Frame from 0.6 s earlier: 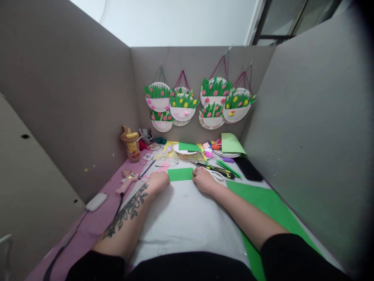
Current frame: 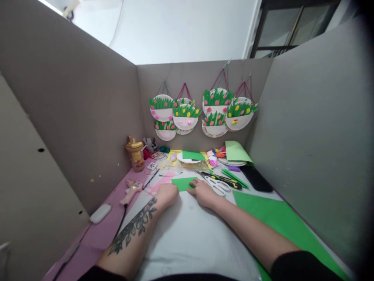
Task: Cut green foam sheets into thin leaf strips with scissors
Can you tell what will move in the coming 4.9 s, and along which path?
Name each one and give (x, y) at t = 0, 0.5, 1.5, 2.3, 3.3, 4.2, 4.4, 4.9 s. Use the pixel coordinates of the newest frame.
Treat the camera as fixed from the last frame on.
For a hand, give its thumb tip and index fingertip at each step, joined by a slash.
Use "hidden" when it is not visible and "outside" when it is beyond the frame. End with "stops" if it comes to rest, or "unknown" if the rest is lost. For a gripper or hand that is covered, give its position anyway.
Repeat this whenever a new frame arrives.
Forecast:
right hand: (191, 193)/(188, 192) (204, 190)/(202, 193) (194, 190)/(193, 191) (192, 187)/(191, 190) (192, 187)/(190, 190) (192, 186)/(192, 189) (193, 186)/(193, 188) (199, 185)/(199, 187)

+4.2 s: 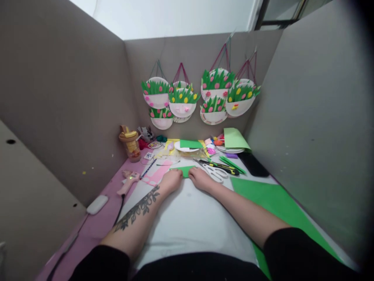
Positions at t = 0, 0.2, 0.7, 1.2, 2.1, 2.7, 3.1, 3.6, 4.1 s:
left hand: (181, 176)/(181, 178) (181, 176)/(180, 178) (173, 177)/(173, 179) (171, 177)/(172, 177) (174, 180)/(173, 181) (172, 180)/(171, 181) (181, 182)/(180, 183) (176, 186)/(175, 187) (172, 183)/(171, 183)
right hand: (190, 175)/(189, 177) (191, 175)/(190, 177) (196, 173)/(197, 175) (197, 174)/(198, 174) (198, 177)/(197, 179) (195, 178)/(196, 181) (188, 180)/(184, 179) (200, 178)/(199, 180) (201, 176)/(200, 176)

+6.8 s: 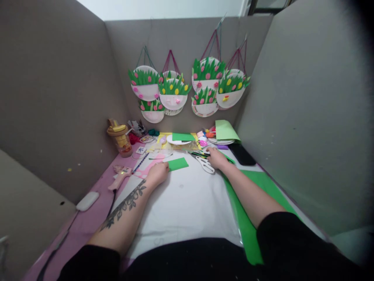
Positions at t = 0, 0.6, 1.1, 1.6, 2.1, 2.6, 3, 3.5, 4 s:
black and yellow utility knife: (206, 155) (201, 169) (199, 166) (201, 166) (202, 167) (201, 167) (201, 163) (201, 163) (197, 165)
left hand: (167, 169)/(167, 170) (164, 169)/(166, 169) (169, 168)/(175, 168) (178, 169)/(176, 170) (178, 169)/(176, 170) (171, 169)/(174, 169) (176, 171)/(178, 171) (172, 175)/(175, 173) (172, 175)/(175, 173)
right hand: (208, 157)/(207, 151) (196, 165)/(194, 162) (198, 166)/(198, 164) (199, 166)/(196, 166) (200, 168)/(198, 167) (198, 168)/(195, 168) (198, 164)/(195, 164) (200, 164)/(195, 163) (196, 166)/(191, 165)

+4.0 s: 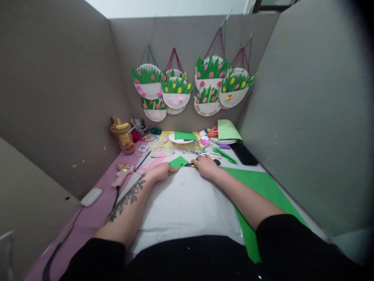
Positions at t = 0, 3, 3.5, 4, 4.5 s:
thin green strip: hidden hidden hidden (182, 166) (194, 155)
black and yellow utility knife: (199, 164) (188, 175) (196, 159) (205, 161) (212, 163)
left hand: (174, 173)/(177, 171) (171, 172)/(178, 173) (168, 170)/(175, 169) (173, 166)/(172, 169) (182, 166)/(179, 171)
right hand: (198, 165)/(193, 164) (183, 178)/(179, 175) (195, 161)/(191, 156) (196, 159)/(193, 156) (189, 157)/(194, 163)

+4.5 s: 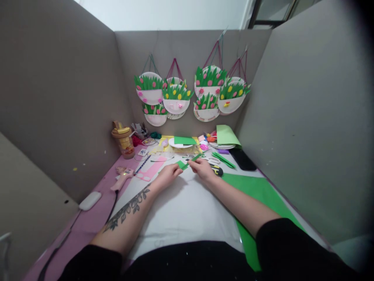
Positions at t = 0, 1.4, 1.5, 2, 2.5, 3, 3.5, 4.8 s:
small green rectangular sheet: (181, 166) (168, 173) stops
thin green strip: (193, 159) (162, 156) (162, 156) (157, 157) (153, 154) stops
white-handled scissors: (208, 160) (206, 160) (206, 160) (216, 155) (183, 170) stops
left hand: (182, 170)/(179, 175) (171, 157)/(168, 163) (171, 157)/(168, 163) (166, 155)/(164, 162) stops
right hand: (188, 161)/(194, 168) (209, 163)/(210, 160) (209, 163)/(210, 160) (220, 159)/(220, 154) (183, 178)/(183, 181) (181, 181)/(184, 180) (181, 182)/(184, 180) (184, 181)/(186, 180)

